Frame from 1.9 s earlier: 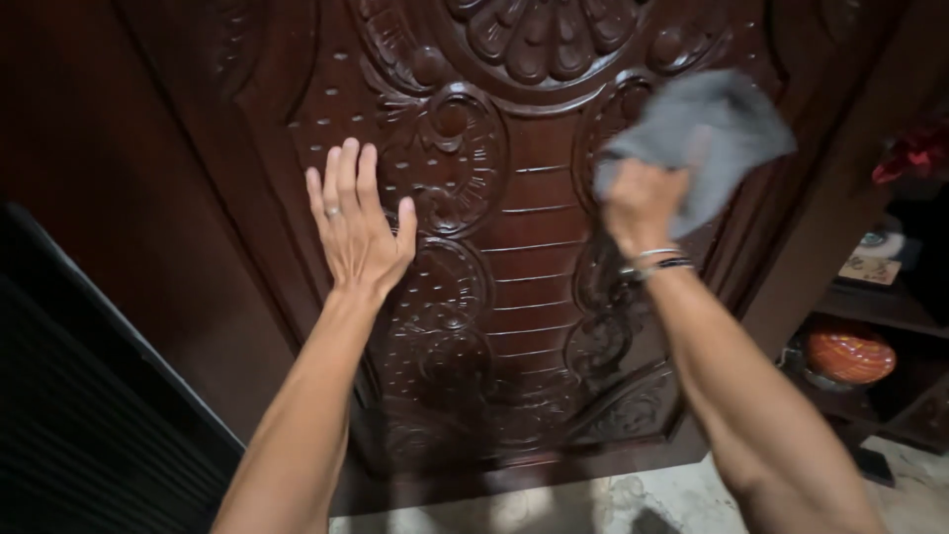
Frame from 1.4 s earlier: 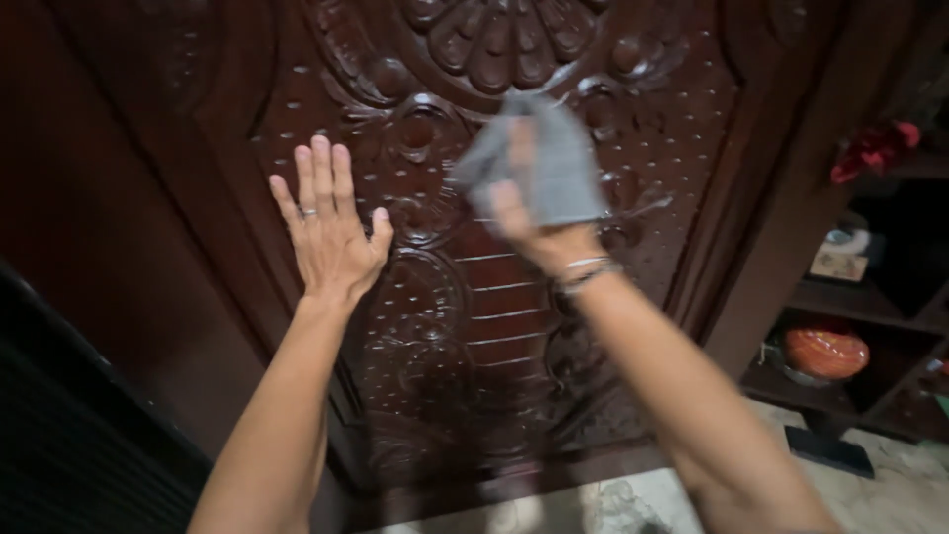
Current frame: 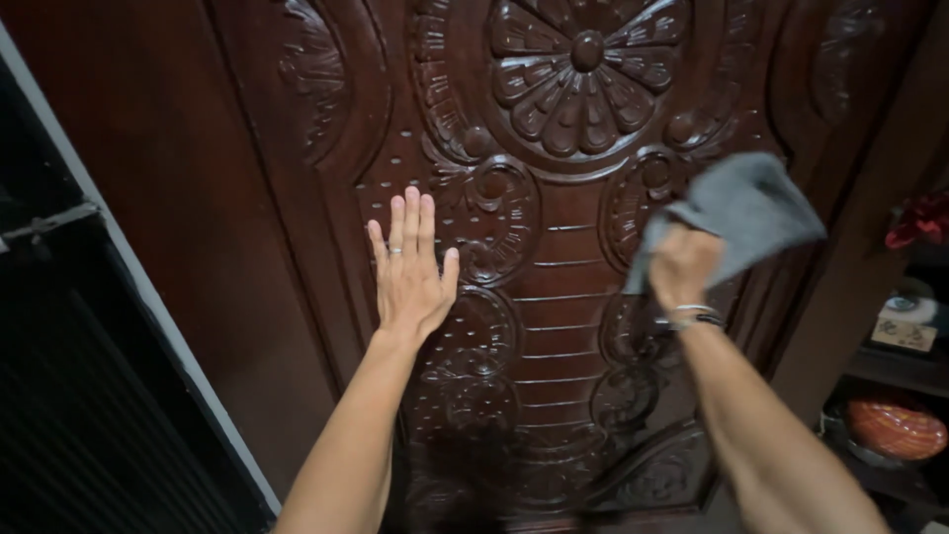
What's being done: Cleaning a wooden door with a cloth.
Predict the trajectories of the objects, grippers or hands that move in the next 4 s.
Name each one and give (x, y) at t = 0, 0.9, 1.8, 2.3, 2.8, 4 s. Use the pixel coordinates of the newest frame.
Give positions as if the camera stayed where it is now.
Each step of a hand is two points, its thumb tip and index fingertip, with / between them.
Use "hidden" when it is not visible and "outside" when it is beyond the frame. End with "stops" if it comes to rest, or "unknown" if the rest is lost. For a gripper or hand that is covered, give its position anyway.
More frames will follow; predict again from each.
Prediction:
gray cleaning cloth: (733, 218) (650, 243) (690, 245) (657, 212) (739, 230) (730, 359)
left hand: (455, 255)/(424, 200) (382, 283)/(342, 225) (401, 284)/(383, 224) (493, 294)/(453, 238) (635, 311)/(633, 253) (668, 379)/(678, 329)
right hand: (669, 231)/(665, 247) (594, 264)/(599, 258) (665, 264)/(701, 226) (637, 243)/(649, 208) (717, 255)/(734, 217) (699, 367)/(718, 332)

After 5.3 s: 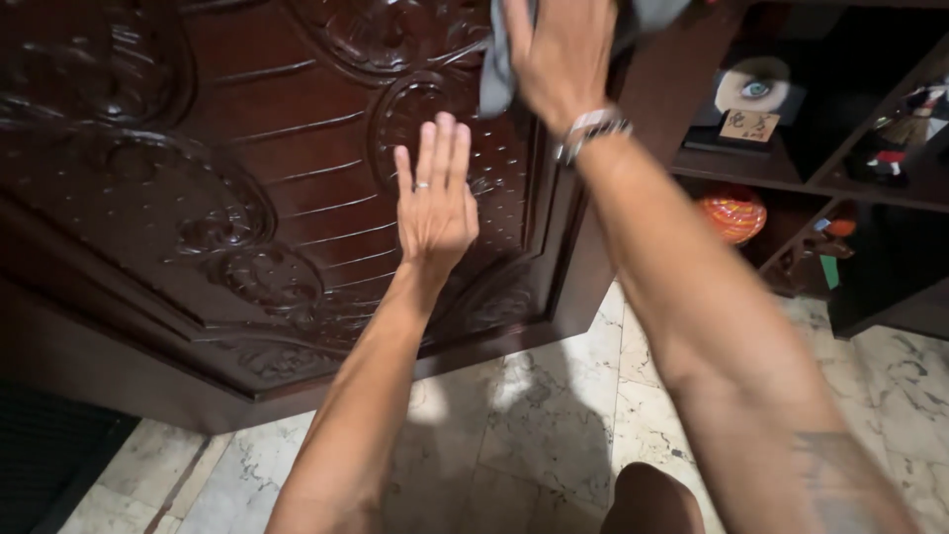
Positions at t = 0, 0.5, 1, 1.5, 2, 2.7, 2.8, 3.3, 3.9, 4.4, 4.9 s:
gray cleaning cloth: hidden (546, 201) (544, 110) (536, 178) (546, 241) (549, 245) (554, 236) (497, 236) (578, 198) (516, 117) (375, 223)
left hand: (463, 184)/(455, 126) (438, 233)/(443, 176) (448, 206)/(438, 150) (443, 252)/(453, 206) (454, 280)/(462, 236) (453, 300)/(458, 244) (453, 305)/(455, 247) (431, 266)/(416, 211) (453, 258)/(439, 199) (424, 217)/(406, 165) (352, 260)/(325, 230)

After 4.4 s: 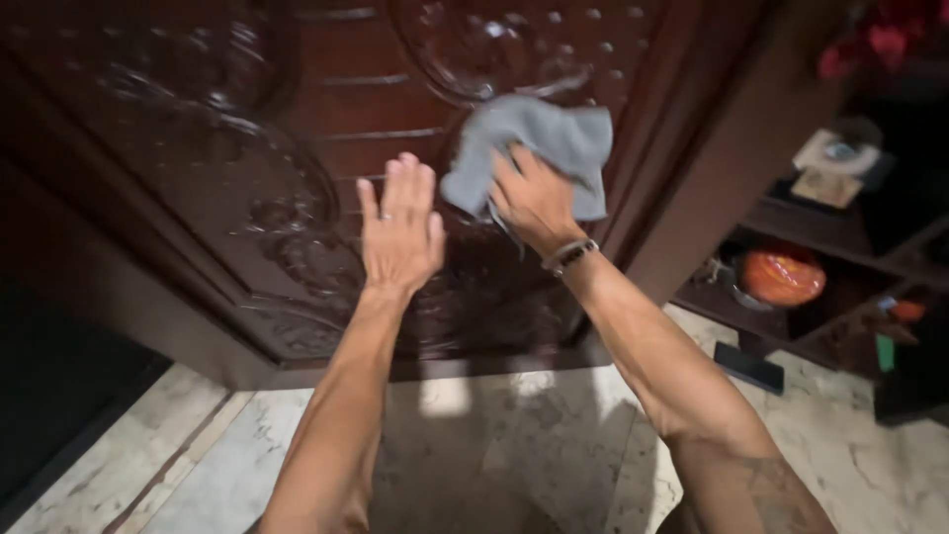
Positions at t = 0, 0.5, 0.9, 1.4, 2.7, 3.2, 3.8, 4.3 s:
gray cleaning cloth: (531, 151) (389, 223) (322, 75) (421, 254) (246, 187) (401, 247) (456, 223) (383, 240)
left hand: (433, 225)/(424, 177) (364, 251)/(346, 221) (317, 191)/(285, 133) (283, 272)/(274, 223) (187, 211)/(153, 167) (292, 273)/(281, 223) (349, 258)/(343, 203) (314, 251)/(311, 197)
right hand: (492, 189)/(489, 170) (367, 234)/(343, 205) (301, 121)/(278, 45) (415, 262)/(385, 245) (243, 203)/(214, 175) (383, 256)/(385, 232) (450, 228)/(439, 202) (385, 256)/(345, 230)

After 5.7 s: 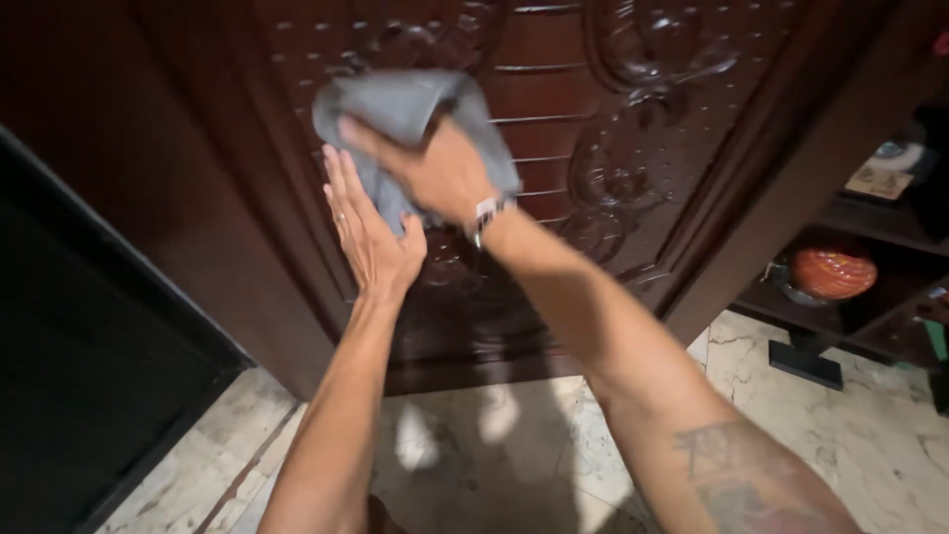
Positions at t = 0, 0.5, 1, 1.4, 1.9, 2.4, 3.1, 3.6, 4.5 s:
gray cleaning cloth: (412, 133) (602, 100) (584, 253) (510, 300) (593, 219) (648, 204) (734, 200) (653, 223) (608, 130)
left hand: (409, 210)/(348, 151) (478, 228)/(461, 172) (458, 293)/(459, 238) (468, 302)/(470, 251) (551, 264)/(552, 215) (581, 230)/(591, 171) (643, 228)/(670, 169) (606, 239)/(626, 175) (496, 197)/(490, 136)
right hand: (391, 166)/(373, 146) (572, 132)/(574, 74) (578, 260)/(546, 240) (510, 310)/(508, 292) (570, 237)/(563, 210) (638, 216)/(645, 189) (711, 213)/(736, 179) (654, 230)/(648, 212) (591, 148)/(596, 99)

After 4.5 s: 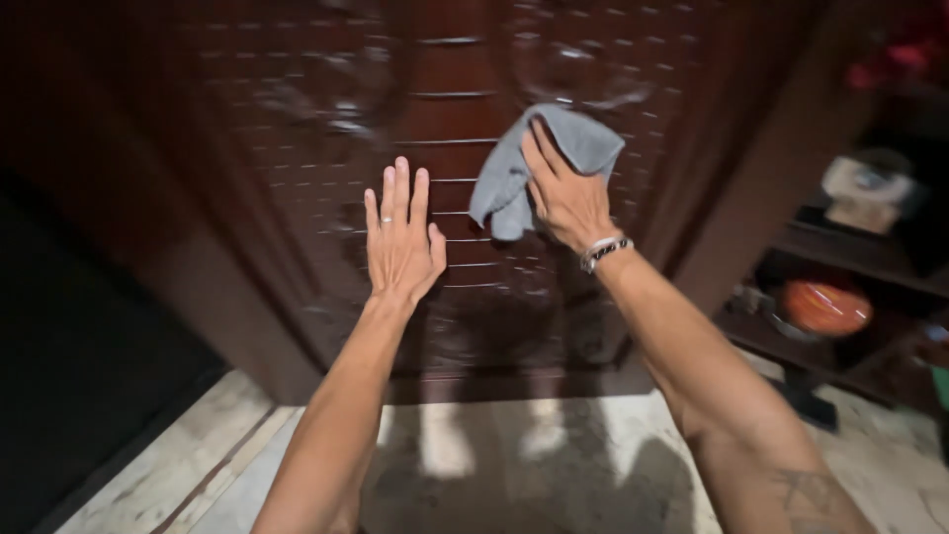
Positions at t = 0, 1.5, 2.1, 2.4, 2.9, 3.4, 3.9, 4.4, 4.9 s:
gray cleaning cloth: (543, 163) (366, 244) (432, 192) (586, 205) (486, 284) (563, 272) (561, 280) (615, 182) (651, 136)
left hand: (432, 227)/(418, 169) (296, 250)/(278, 200) (375, 226)/(361, 170) (398, 240)/(376, 186) (442, 303)/(436, 247) (470, 316)/(469, 269) (493, 312)/(496, 264) (561, 247)/(566, 211) (611, 166)/(616, 97)
right hand: (529, 181)/(527, 134) (384, 247)/(334, 229) (463, 201)/(422, 158) (581, 219)/(577, 170) (485, 294)/(478, 282) (553, 281)/(545, 255) (551, 270)/(553, 274) (603, 198)/(636, 149) (596, 156)/(620, 104)

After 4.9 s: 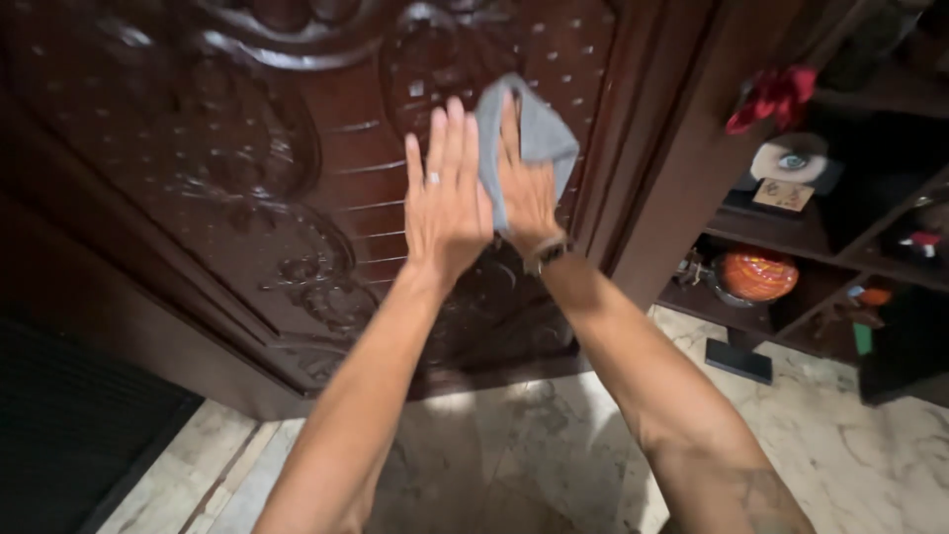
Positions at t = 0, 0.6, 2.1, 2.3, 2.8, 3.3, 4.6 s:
gray cleaning cloth: (523, 145) (631, 169) (720, 87) (736, 70) outside outside (914, 107)
left hand: (474, 187)/(462, 122) (543, 212)/(557, 118) (716, 136)/(718, 53) (749, 113)/(758, 12) outside outside (925, 73)/(879, 98)
right hand: (475, 169)/(487, 116) (599, 193)/(611, 135) (682, 164)/(720, 63) (707, 148)/(750, 42) outside outside (897, 142)/(895, 96)

